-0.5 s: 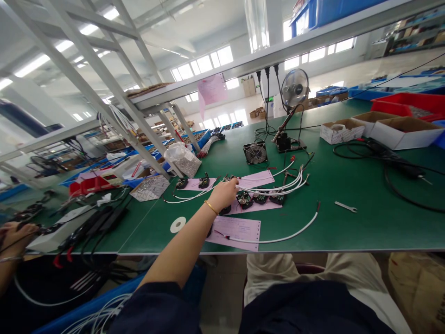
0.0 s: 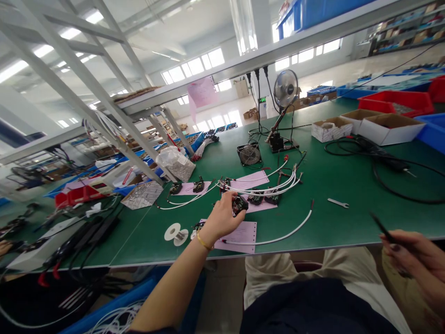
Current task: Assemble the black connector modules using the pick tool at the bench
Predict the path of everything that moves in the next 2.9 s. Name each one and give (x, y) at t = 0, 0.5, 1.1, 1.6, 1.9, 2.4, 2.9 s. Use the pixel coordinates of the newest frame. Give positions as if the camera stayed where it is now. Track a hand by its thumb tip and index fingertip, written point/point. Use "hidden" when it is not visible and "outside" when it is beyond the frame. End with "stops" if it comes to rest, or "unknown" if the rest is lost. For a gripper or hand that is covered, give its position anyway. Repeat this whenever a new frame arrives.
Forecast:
black connector module: (238, 204) (266, 229) (269, 231) (276, 237) (275, 241) (261, 236) (236, 205)
thin black pick tool: hidden (292, 234) (292, 234) (295, 238) (300, 244) (302, 259) (323, 241)
left hand: (243, 211)/(240, 198) (259, 227)/(262, 214) (274, 238)/(270, 221) (282, 241)/(276, 224) (287, 254)/(279, 230) (263, 246)/(267, 228) (237, 203)/(241, 190)

